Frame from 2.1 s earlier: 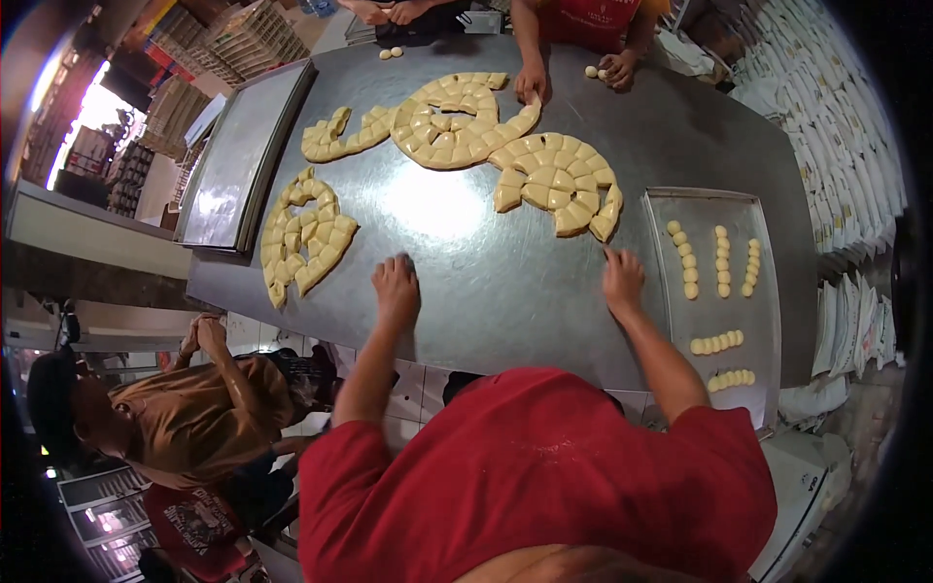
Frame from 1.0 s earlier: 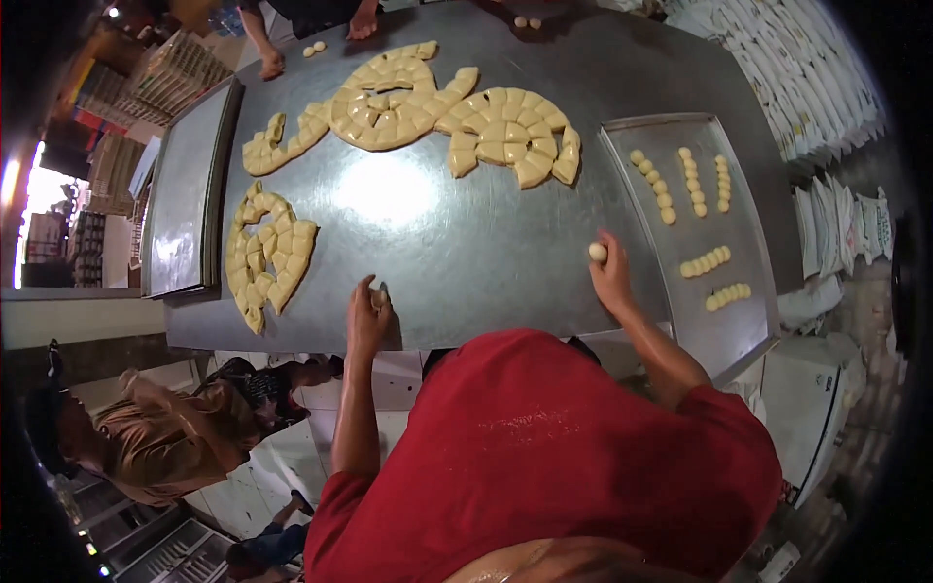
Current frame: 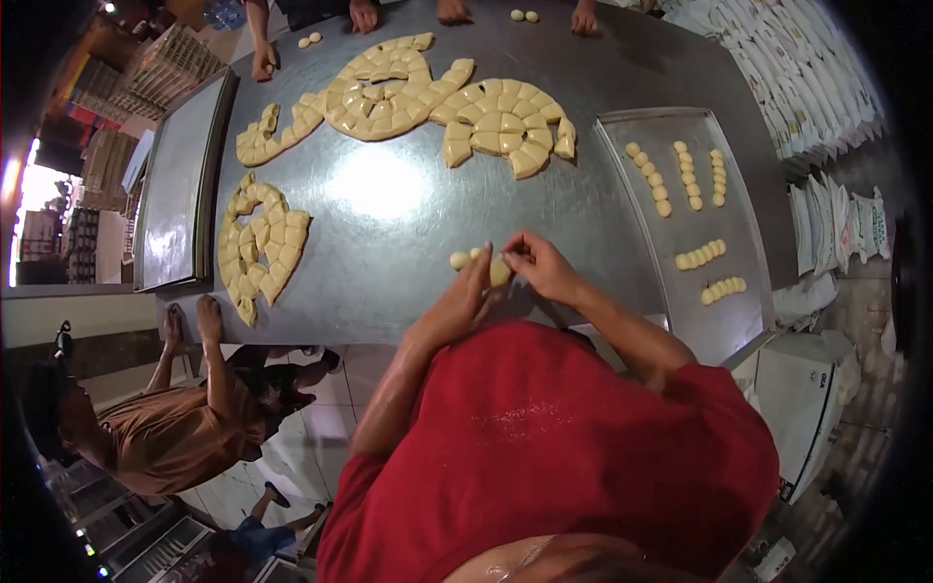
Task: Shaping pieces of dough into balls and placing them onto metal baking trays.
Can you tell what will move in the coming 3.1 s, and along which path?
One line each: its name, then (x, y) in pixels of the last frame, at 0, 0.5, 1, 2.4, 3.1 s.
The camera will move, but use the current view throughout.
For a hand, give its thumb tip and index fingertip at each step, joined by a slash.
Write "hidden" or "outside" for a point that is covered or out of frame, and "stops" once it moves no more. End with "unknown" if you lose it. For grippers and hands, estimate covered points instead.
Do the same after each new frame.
small dough ball: hidden hidden (377, 258) (363, 282) (436, 264)
small dough ball: (500, 270) (506, 282) (562, 227) (563, 248) (498, 257)
left hand: (490, 290)/(492, 255) (495, 287)/(485, 283) (401, 261)/(388, 238) (368, 281)/(359, 271) (337, 289)/(348, 250)
right hand: (505, 261)/(500, 257) (491, 280)/(496, 293) (543, 230)/(539, 204) (559, 251)/(560, 225) (557, 156)/(570, 150)

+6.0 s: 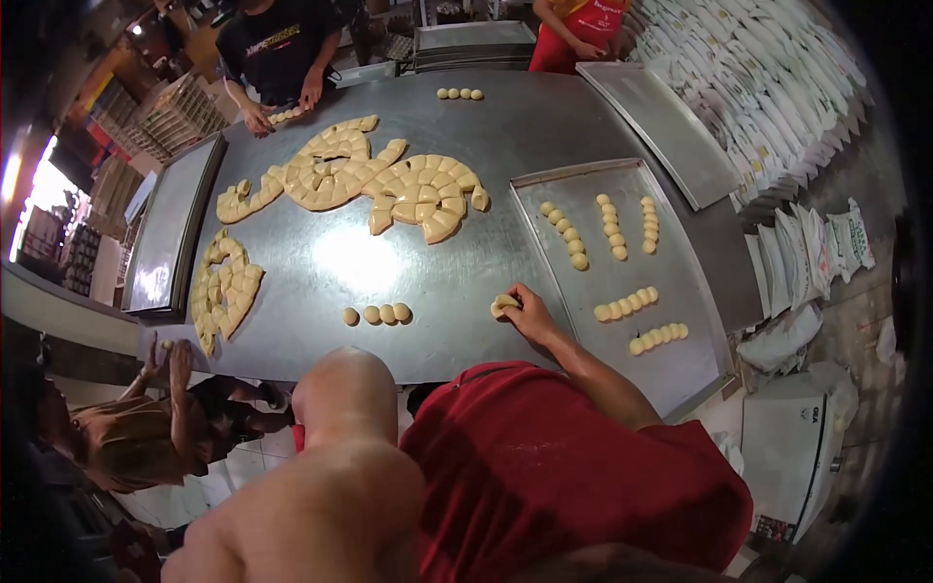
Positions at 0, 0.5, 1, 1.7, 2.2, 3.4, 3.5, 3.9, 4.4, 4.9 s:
small piece of dough: (503, 306) (507, 307) (504, 304) (504, 304) (504, 304) (504, 304) (504, 304) (504, 304) (506, 309) (466, 329)
right hand: (503, 307)/(506, 301) (502, 310)/(506, 304) (586, 241)/(588, 221) (681, 177)/(682, 158) (681, 193)/(679, 169) (582, 219)/(565, 186) (572, 222)/(554, 189) (566, 247)/(545, 211) (515, 318)/(500, 297) (464, 323)/(458, 309)

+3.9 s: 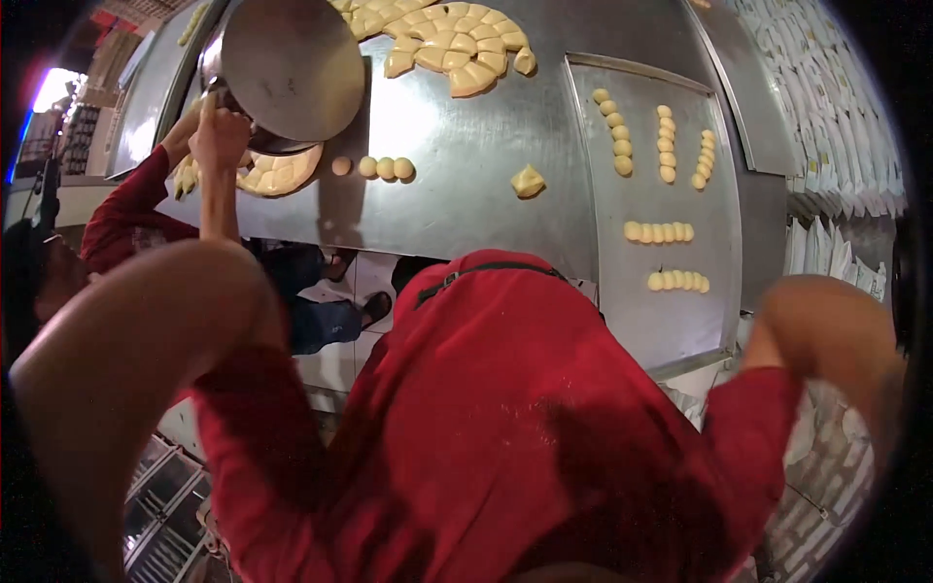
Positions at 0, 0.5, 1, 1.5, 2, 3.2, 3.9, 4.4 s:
small dough ball: (367, 168) (367, 168) (367, 168) (367, 168) (367, 168) (367, 168) (390, 170) (460, 186)
small dough ball: (386, 169) (386, 169) (386, 169) (386, 169) (386, 169) (386, 169) (408, 171) (471, 187)
small dough ball: (343, 166) (343, 166) (343, 166) (343, 166) (343, 166) (343, 166) (376, 170) (451, 184)
small dough ball: (404, 169) (404, 169) (404, 169) (404, 169) (404, 169) (404, 169) (423, 172) (483, 191)
small piece of dough: (528, 182) (529, 190) (480, 202) (540, 233) (536, 186) (506, 188) (437, 177) (494, 195)
small dough ball: hidden hidden hidden (340, 240) (344, 210) (334, 201) (372, 177) (438, 185)
left hand: (285, 277)/(287, 242) (427, 292)/(447, 265) (491, 213)/(484, 190) (362, 231)/(358, 219) (367, 221)/(371, 208) (330, 215)/(328, 183) (393, 188)/(393, 165) (452, 203)/(466, 175)
right hand: (631, 140)/(616, 90) (536, 203)/(524, 174) (479, 196)/(474, 177) (533, 217)/(530, 203) (516, 192)/(506, 169) (499, 194)/(502, 160) (420, 190)/(416, 161) (481, 204)/(479, 179)

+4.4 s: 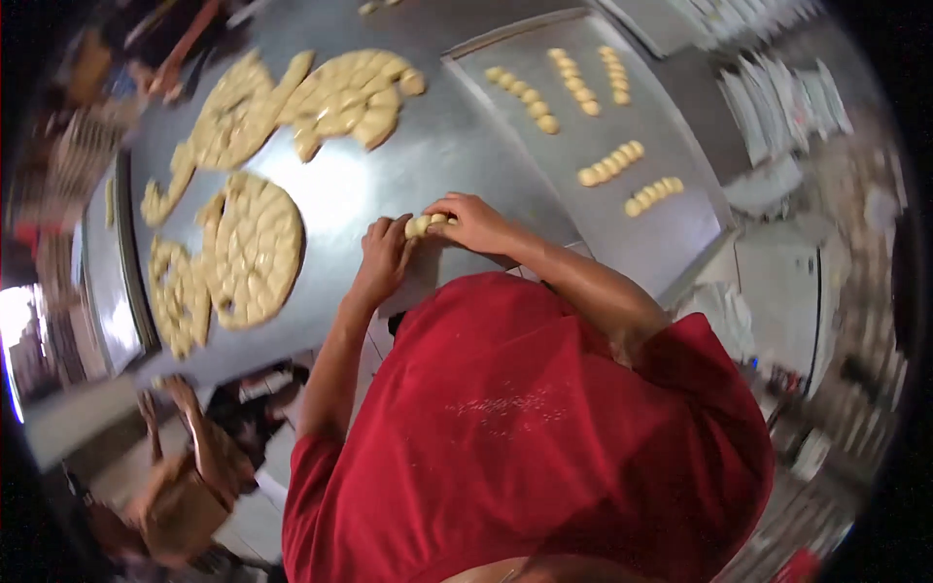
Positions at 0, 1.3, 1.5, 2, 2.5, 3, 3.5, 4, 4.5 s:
small dough ball: (415, 227) hidden hidden (676, 239) stops
small dough ball: (426, 223) hidden hidden (684, 235) stops
small dough ball: (407, 230) hidden hidden (668, 246) stops
small dough ball: (437, 220) hidden hidden (692, 232) stops
small piece of dough: (449, 219) hidden hidden (697, 230) stops
small dough ball: (397, 235) hidden hidden (663, 252) stops
small dough ball: (413, 83) (414, 83) (412, 104) (418, 229) (417, 253) (462, 188) (457, 182) (466, 214) (505, 165)
small dough ball: hidden hidden hidden hidden hidden (335, 250) (357, 235) (363, 263) (334, 241)
left hand: (417, 245)/(415, 214) (352, 291)/(344, 274) (354, 282)/(350, 262) (415, 251)/(414, 214) (415, 260)/(404, 252) (364, 256)/(357, 236) (378, 236)/(369, 226) (372, 249)/(366, 235) (358, 237)/(355, 227)
right hand: (442, 231)/(428, 210) (414, 89)/(412, 68) (416, 115)/(418, 103) (412, 228)/(413, 170) (410, 244)/(421, 264) (442, 205)/(426, 178) (442, 186)/(430, 168) (453, 197)/(436, 185) (487, 170)/(476, 158)

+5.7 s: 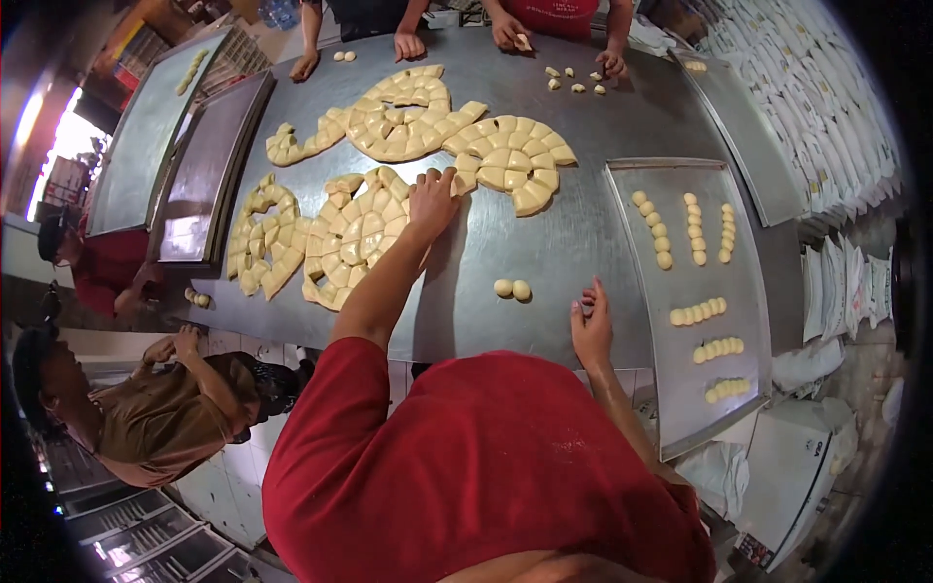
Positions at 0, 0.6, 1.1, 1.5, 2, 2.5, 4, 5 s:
small dough ball: (461, 182) (453, 292) (509, 291) (539, 326) (464, 313) (452, 319) (467, 282) (488, 289)
small dough ball: hidden hidden hidden hidden (568, 297) (584, 312) (573, 284) (539, 294)
small dough ball: hidden hidden hidden hidden (463, 166) (463, 166) (463, 166) (458, 224)
left hand: (457, 195)/(454, 170) (459, 290)/(454, 285) (515, 301)/(508, 284) (517, 335)/(504, 322) (479, 313)/(475, 295) (471, 319)/(474, 304) (471, 292)/(472, 254) (458, 228)/(452, 218)
right hand: (577, 305)/(594, 277) (543, 299)/(555, 267) (508, 280)/(497, 259) (541, 318)/(535, 332) (550, 296)/(556, 269) (578, 298)/(574, 281) (568, 297)/(575, 257) (558, 283)/(561, 265)

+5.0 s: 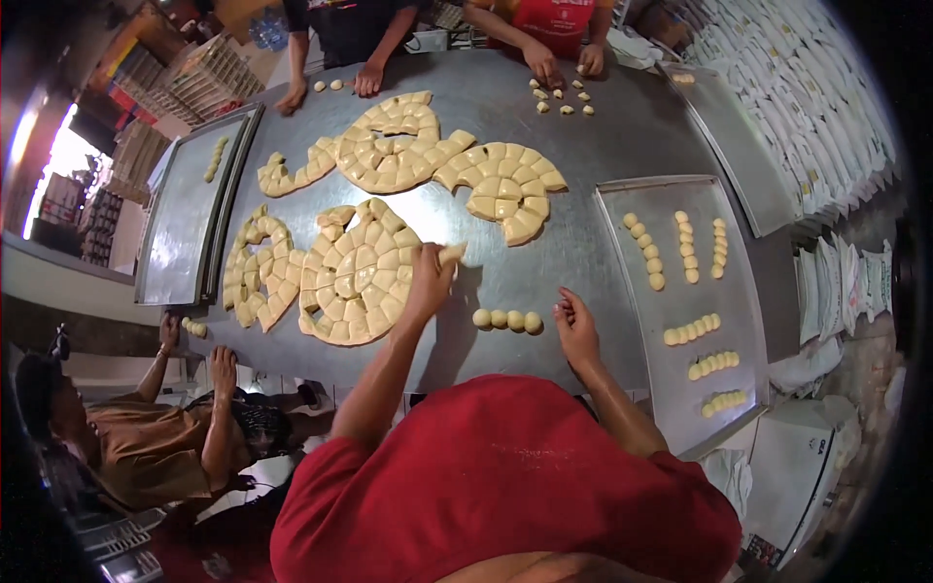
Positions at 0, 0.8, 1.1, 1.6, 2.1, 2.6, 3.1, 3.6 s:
small dough ball: (516, 321) (516, 321) (516, 321) (516, 321) (516, 321) (516, 321) (511, 304) (666, 401)
small dough ball: (499, 318) (499, 318) (499, 318) (499, 318) (499, 318) (499, 318) (507, 306) (680, 397)
small dough ball: (483, 318) (483, 318) (483, 318) (483, 318) (483, 318) (483, 318) (496, 305) (675, 389)
small dough ball: (534, 322) (534, 322) (534, 322) (534, 322) (534, 322) (534, 322) (520, 307) (669, 413)
small dough ball: (450, 255) (514, 367) (430, 323) (449, 322) (432, 358) (411, 353) (484, 304) (670, 379)
small dough ball: hidden (557, 357) (601, 310) (599, 298) (568, 328) (572, 339) (523, 308) (672, 425)
left hand: (451, 258)/(444, 248) (499, 372)/(498, 358) (461, 329)/(456, 313) (464, 327)/(459, 317) (449, 354)/(446, 343) (418, 358)/(416, 337) (490, 318)/(500, 290) (653, 368)/(684, 341)
right hand: (550, 310)/(554, 291) (549, 361)/(550, 361) (579, 315)/(582, 296) (586, 297)/(584, 273) (565, 322)/(557, 305) (571, 343)/(573, 313) (514, 325)/(514, 301) (671, 437)/(694, 422)

